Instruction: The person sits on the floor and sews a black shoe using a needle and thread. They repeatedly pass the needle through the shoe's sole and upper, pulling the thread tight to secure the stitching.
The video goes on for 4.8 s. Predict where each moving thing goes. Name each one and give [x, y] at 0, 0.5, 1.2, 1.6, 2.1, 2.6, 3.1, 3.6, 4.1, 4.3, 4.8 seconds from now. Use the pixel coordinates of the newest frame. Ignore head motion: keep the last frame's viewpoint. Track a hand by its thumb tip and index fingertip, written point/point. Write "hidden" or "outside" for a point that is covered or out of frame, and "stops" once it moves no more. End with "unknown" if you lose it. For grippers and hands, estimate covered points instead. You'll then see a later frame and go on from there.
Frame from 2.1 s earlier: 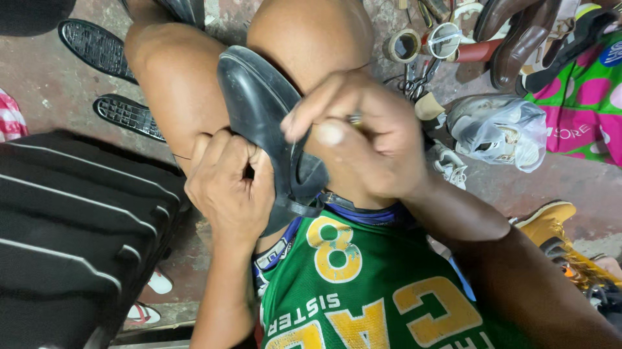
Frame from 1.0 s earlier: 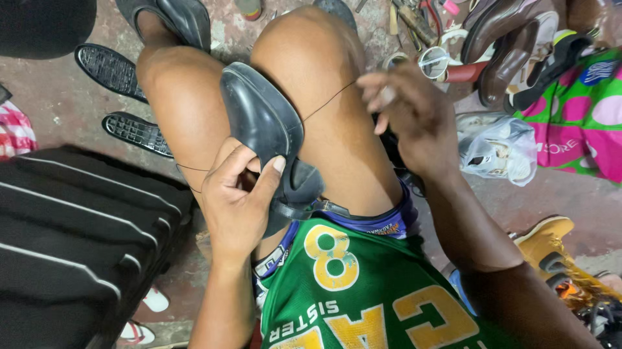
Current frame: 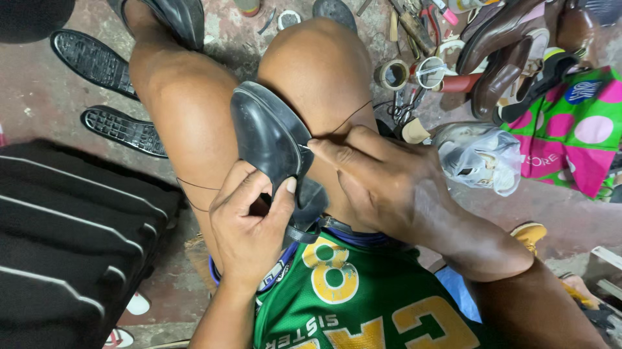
black heeled shoe with teal insole: [277, 155] [279, 168] [278, 167] [281, 166] [283, 171] [283, 181] [285, 180] [284, 172] [284, 170] [284, 165] [275, 176]
sewing awl with brass handle: [309, 147] [308, 155] [337, 147] [359, 134] [360, 136] [344, 156] [315, 165] [311, 161] [325, 146] [349, 144] [404, 139]
black sewing thread: [350, 116] [350, 116] [350, 116] [207, 176] [237, 212] [194, 194] [197, 193] [192, 187] [191, 192] [193, 190] [335, 126]
left hand: [290, 184]/[278, 184] [292, 199]/[287, 194] [268, 205]/[261, 192] [159, 210]/[140, 198] [188, 224]/[196, 221] [267, 177]/[279, 198] [274, 172]/[283, 172] [276, 177]/[286, 175] [280, 177]/[286, 184] [277, 175]/[281, 187] [272, 192]/[246, 177]
right hand: [342, 166]/[318, 141] [331, 155]/[314, 148] [308, 159]/[325, 143] [334, 138]/[337, 134] [330, 143]/[339, 137] [326, 171]/[324, 160] [323, 173]/[326, 161] [317, 169]/[325, 157] [318, 165]/[354, 141] [319, 154]/[366, 132] [365, 144]/[412, 135]

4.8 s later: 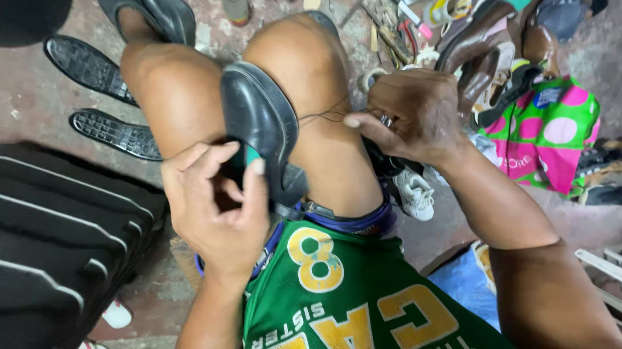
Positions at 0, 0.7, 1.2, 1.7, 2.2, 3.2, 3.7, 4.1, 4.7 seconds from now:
black heeled shoe with teal insole: [262, 139] [289, 124] [285, 102] [268, 108] [283, 102] [271, 140] [283, 137] [279, 138] [273, 142]
sewing awl with brass handle: [384, 119] [325, 124] [339, 143] [334, 143] [329, 144] [324, 120] [369, 141] [360, 131] [316, 134]
black sewing thread: [323, 114] [317, 122] [221, 145] [332, 132] [211, 145] [216, 166] [334, 116] [202, 147] [203, 154]
left hand: [259, 154]/[235, 137] [276, 124]/[267, 109] [331, 162]/[313, 80] [331, 163]/[292, 78] [314, 152]/[296, 92] [136, 188]/[128, 199] [274, 149]/[251, 164] [255, 157]/[244, 178] [272, 160]/[263, 162]
right hand: [348, 122]/[391, 117] [313, 136]/[318, 111] [319, 159]/[319, 135] [529, 82]/[545, 79] [347, 133]/[343, 99] [278, 152]/[301, 81] [338, 171]/[341, 86] [330, 135]/[339, 131] [281, 116]/[297, 126]

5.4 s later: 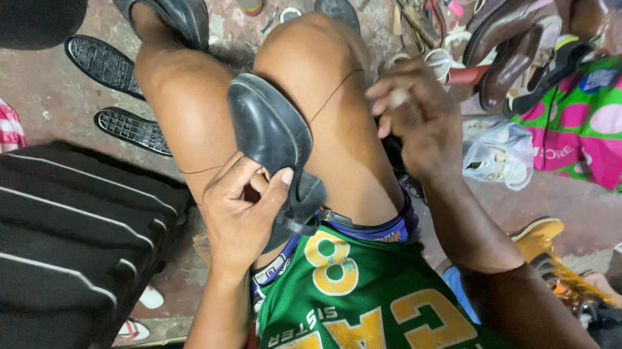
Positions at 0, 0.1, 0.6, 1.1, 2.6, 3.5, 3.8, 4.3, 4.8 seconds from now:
sewing awl with brass handle: [394, 99] [373, 132] [306, 135] [295, 131] [316, 118] [363, 119] [346, 127] [312, 140] [303, 142]
black sewing thread: [332, 94] [330, 92] [330, 92] [330, 92] [330, 92] [261, 168] [184, 175] [187, 181] [186, 182]
left hand: [288, 173]/[276, 166] [283, 173]/[274, 147] [286, 173]/[275, 147] [283, 175]/[272, 148] [268, 187]/[259, 173] [161, 214]/[184, 208] [257, 164]/[275, 153] [268, 158]/[278, 150] [268, 168]/[273, 172]
right hand: [390, 87]/[373, 91] [362, 126]/[348, 114] [326, 143]/[306, 123] [335, 145]/[303, 124] [291, 133]/[312, 120] [334, 122]/[338, 119] [323, 139]/[321, 127] [316, 153]/[319, 138] [325, 154]/[328, 139]

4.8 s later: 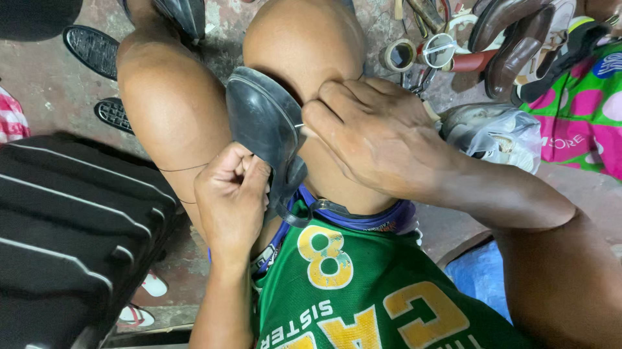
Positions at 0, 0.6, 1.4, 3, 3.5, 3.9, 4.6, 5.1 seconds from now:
black heeled shoe with teal insole: [270, 141] [268, 136] [260, 103] [245, 122] [243, 100] [265, 132] [264, 125] [269, 130]
sewing awl with brass handle: [301, 126] [337, 118] [382, 109] hidden [327, 133] [327, 116] [321, 100] [341, 118]
black sewing thread: [183, 169] [178, 178] [336, 97] [232, 141] [192, 150] [314, 120] [216, 150] [325, 108]
left hand: [266, 155]/[271, 160] [267, 151]/[264, 169] [324, 134]/[313, 126] [330, 151]/[295, 92] [309, 147]/[291, 91] [245, 149]/[225, 162] [195, 170]/[159, 150] [244, 146]/[228, 181]
right hand: [323, 139]/[326, 123] [308, 128]/[365, 92] [338, 130]/[385, 108] [560, 7]/outside [354, 118]/[352, 94] [288, 157]/[306, 78] [284, 145]/[303, 41] [312, 149]/[316, 88]

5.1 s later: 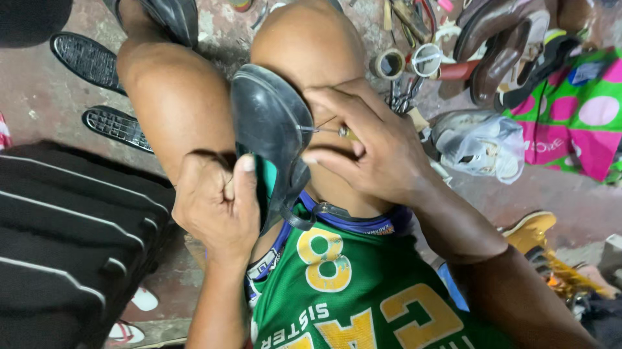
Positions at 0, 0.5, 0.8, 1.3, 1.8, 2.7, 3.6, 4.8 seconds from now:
black heeled shoe with teal insole: [272, 143] [268, 147] [259, 143] [268, 147] [268, 158] [273, 163] [276, 160] [269, 158]
sewing awl with brass handle: [342, 132] [363, 128] [300, 149] [329, 115] [369, 137] [302, 138] [286, 131] [334, 123]
black sewing thread: [326, 121] [320, 138] [291, 162] [188, 174] [329, 91] [329, 91] [329, 91] [162, 159]
left hand: [246, 158]/[231, 192] [258, 171]/[248, 165] [269, 170]/[256, 183] [289, 179]/[267, 178] [274, 178]/[266, 146] [278, 180]/[270, 188] [282, 183]/[268, 191] [239, 174]/[225, 158]
right hand: [314, 161]/[319, 103] [319, 138]/[336, 145] [259, 143]/[283, 143] [308, 113]/[311, 114] [353, 130]/[341, 110] [326, 149]/[298, 128] [317, 135]/[294, 128] [312, 128]/[316, 116]

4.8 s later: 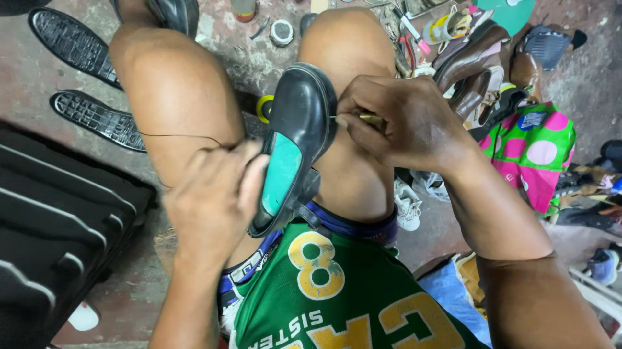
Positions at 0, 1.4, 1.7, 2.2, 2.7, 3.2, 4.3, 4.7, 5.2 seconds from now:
black heeled shoe with teal insole: [294, 147] [289, 153] [298, 147] [286, 149] [279, 153] [283, 146] [282, 108] [277, 123] [280, 132]
sewing awl with brass handle: [365, 117] [326, 134] [333, 135] [312, 134] [323, 121] [324, 116] [349, 148] [397, 146] [423, 81]
black sewing thread: [185, 137] [201, 178] [221, 196] [204, 188] [182, 178] [187, 174] [350, 110] [210, 167] [223, 156]
left hand: [259, 163]/[248, 143] [271, 172]/[276, 156] [293, 171]/[289, 167] [286, 168]/[287, 171] [279, 160]/[287, 169] [279, 161]/[286, 172] [324, 135]/[323, 132] [317, 166]/[328, 115] [363, 178]/[338, 99]
right hand: [342, 121]/[347, 109] [335, 146]/[332, 131] [352, 148]/[348, 131] [357, 169]/[356, 156] [311, 140]/[353, 113] [318, 133]/[356, 112] [337, 170]/[368, 139] [367, 156]/[375, 144] [409, 84]/[413, 77]

